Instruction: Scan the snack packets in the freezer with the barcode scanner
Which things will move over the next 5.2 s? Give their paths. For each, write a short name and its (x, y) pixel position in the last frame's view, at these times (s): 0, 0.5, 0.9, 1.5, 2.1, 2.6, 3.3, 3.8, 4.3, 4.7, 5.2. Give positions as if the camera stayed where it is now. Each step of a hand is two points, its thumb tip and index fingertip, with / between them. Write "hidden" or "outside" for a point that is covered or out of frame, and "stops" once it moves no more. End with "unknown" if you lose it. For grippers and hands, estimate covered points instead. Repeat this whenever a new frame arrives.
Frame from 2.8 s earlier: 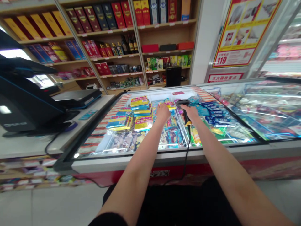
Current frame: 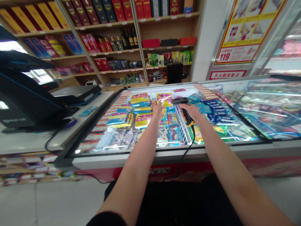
black and yellow barcode scanner: (184, 109) (185, 109) (184, 109) (184, 110) (190, 114) (187, 122) (193, 131) (214, 134) (220, 130) (208, 118) (210, 128)
yellow and pink snack packet: (164, 99) (164, 99) (164, 100) (164, 100) (165, 104) (161, 110) (145, 120) stops
teal snack packet: hidden hidden hidden hidden hidden hidden hidden hidden (197, 98) (193, 106) (189, 112)
left hand: (161, 102)/(160, 102) (161, 102)/(160, 101) (161, 102)/(160, 101) (162, 103)/(160, 102) (161, 107)/(160, 105) (159, 114)/(156, 110) (145, 122)/(138, 117) (189, 98)/(185, 95) (196, 101)/(195, 98) (192, 110)/(195, 105) (189, 117)/(184, 108)
right hand: (179, 105)/(182, 109) (180, 104)/(182, 109) (180, 105)/(182, 109) (180, 105)/(182, 110) (184, 108)/(187, 114) (180, 116)/(183, 123) (186, 124)/(187, 129) (206, 127)/(209, 136) (213, 123)/(211, 125) (206, 113)/(206, 117) (207, 122)/(208, 128)

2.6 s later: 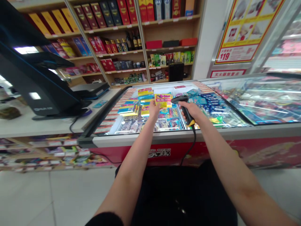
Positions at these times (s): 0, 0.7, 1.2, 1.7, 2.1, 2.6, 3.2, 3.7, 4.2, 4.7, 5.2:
black and yellow barcode scanner: (184, 108) (189, 115) (206, 118) (211, 115) (202, 107) (203, 113) (208, 121) (208, 124) (189, 127) (186, 126) (186, 127)
yellow and pink snack packet: (163, 100) (149, 109) stops
teal snack packet: hidden hidden hidden (195, 92) (190, 98) (186, 103) (188, 105) (175, 111) (174, 114) (171, 113) (171, 113)
left hand: (161, 104)/(158, 101) (149, 111)/(143, 107) (187, 91)/(184, 89) (194, 94)/(193, 92) (190, 102)/(193, 98) (187, 107)/(183, 100) (185, 109)/(185, 101) (175, 109)/(171, 108) (173, 110)/(170, 108) (169, 111)/(167, 109) (168, 111)/(166, 108)
right hand: (178, 103)/(180, 109) (183, 109)/(184, 113) (200, 113)/(202, 120) (205, 109)/(204, 112) (200, 103)/(200, 106) (200, 109)/(201, 113) (203, 115)/(205, 120) (200, 123)/(204, 126) (182, 126)/(186, 127) (180, 128)/(184, 130) (180, 128)/(184, 131)

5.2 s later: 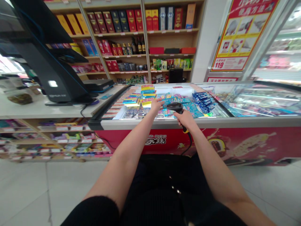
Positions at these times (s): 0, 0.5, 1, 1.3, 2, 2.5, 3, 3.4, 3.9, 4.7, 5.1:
black and yellow barcode scanner: (178, 112) (196, 109) (209, 109) (209, 109) (204, 107) (191, 108) (181, 111) (195, 110) (214, 113) (211, 111) (206, 110)
teal snack packet: (167, 102) (163, 109) (163, 109) (163, 109) hidden hidden hidden hidden hidden hidden hidden
teal snack packet: hidden hidden (187, 106) (188, 103) (184, 101) (170, 104) (164, 111) hidden hidden hidden hidden
teal snack packet: hidden hidden hidden hidden hidden hidden hidden hidden (197, 111) (191, 104) (187, 104)
left hand: (165, 102)/(164, 100) (161, 107)/(160, 104) (187, 108)/(180, 106) (183, 103)/(182, 102) (178, 100)/(177, 99) (166, 102)/(165, 101) (159, 111)/(156, 108) (174, 105)/(172, 105) (193, 114)/(189, 111) (184, 104)/(184, 101) (181, 104)/(181, 101)
right hand: (173, 113)/(176, 116) (189, 108)/(193, 111) (203, 108)/(205, 111) (203, 108)/(205, 110) (199, 107)/(201, 110) (186, 108)/(188, 110) (176, 111)/(179, 114) (189, 110)/(192, 112) (207, 110)/(209, 113) (204, 110)/(208, 113) (200, 109)/(203, 112)

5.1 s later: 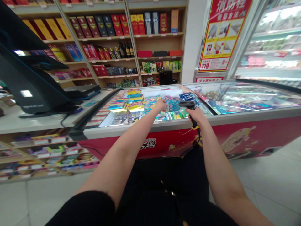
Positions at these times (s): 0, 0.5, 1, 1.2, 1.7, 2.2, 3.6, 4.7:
black and yellow barcode scanner: (190, 111) (171, 112) (167, 114) (171, 113) (191, 112) (192, 113) (181, 113) (174, 112)
teal snack packet: (172, 106) (152, 109) (150, 115) (150, 113) (150, 113) hidden hidden hidden
teal snack packet: hidden hidden hidden hidden (173, 106) (174, 109) (169, 104) (159, 103)
left hand: (167, 107)/(167, 104) (148, 108)/(148, 107) (146, 114)/(140, 112) (147, 110)/(144, 108) (171, 108)/(167, 106) (172, 111)/(170, 109) (166, 104)/(166, 103) (156, 103)/(156, 102)
right hand: (185, 111)/(188, 113) (167, 112)/(170, 114) (162, 114)/(165, 116) (166, 113)/(169, 115) (186, 112)/(188, 114) (187, 112)/(189, 114) (177, 115)/(180, 118) (170, 115)/(172, 116)

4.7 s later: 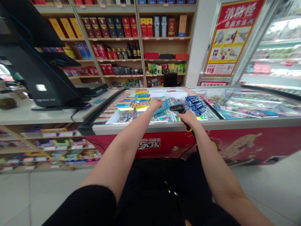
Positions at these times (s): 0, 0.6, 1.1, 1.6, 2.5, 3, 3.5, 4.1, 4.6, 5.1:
black and yellow barcode scanner: (181, 114) (175, 114) (186, 113) (198, 116) (195, 113) (190, 111) (184, 109) (175, 110) (181, 111) (198, 114)
teal snack packet: (166, 104) (155, 109) hidden hidden hidden hidden hidden hidden hidden hidden
teal snack packet: hidden hidden hidden (179, 104) (178, 105) (173, 105) (165, 105) (154, 107) stops
left hand: (163, 104)/(163, 103) (150, 112)/(147, 110) (160, 105)/(160, 105) (174, 103)/(171, 102) (171, 105)/(172, 103) (167, 104)/(167, 102) (161, 105)/(161, 102) (150, 110)/(148, 107) (154, 105)/(153, 103) unknown
right hand: (177, 116)/(180, 118) (170, 116)/(173, 116) (181, 115)/(185, 117) (193, 116)/(196, 117) (190, 114)/(192, 115) (186, 112)/(188, 114) (179, 111)/(182, 113) (171, 112)/(173, 114) (176, 112)/(179, 113) (191, 115)/(195, 116)

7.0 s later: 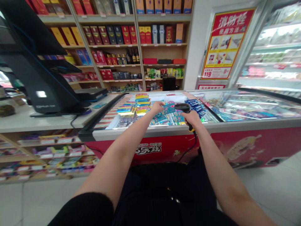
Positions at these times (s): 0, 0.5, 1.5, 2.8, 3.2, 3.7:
black and yellow barcode scanner: (185, 112) (180, 112) (173, 112) (197, 115) (199, 115) (197, 114)
teal snack packet: (169, 109) (163, 107) (159, 113) (157, 112) stops
teal snack packet: hidden hidden hidden (183, 116) (183, 112) (180, 110)
left hand: (163, 109)/(164, 106) (159, 109)/(159, 105) (156, 115)/(156, 114) (179, 122)/(175, 116) (180, 113)/(176, 109) (176, 111)/(173, 107)
right hand: (181, 114)/(184, 117) (176, 113)/(178, 115) (168, 115)/(171, 116) (192, 115)/(194, 117) stops

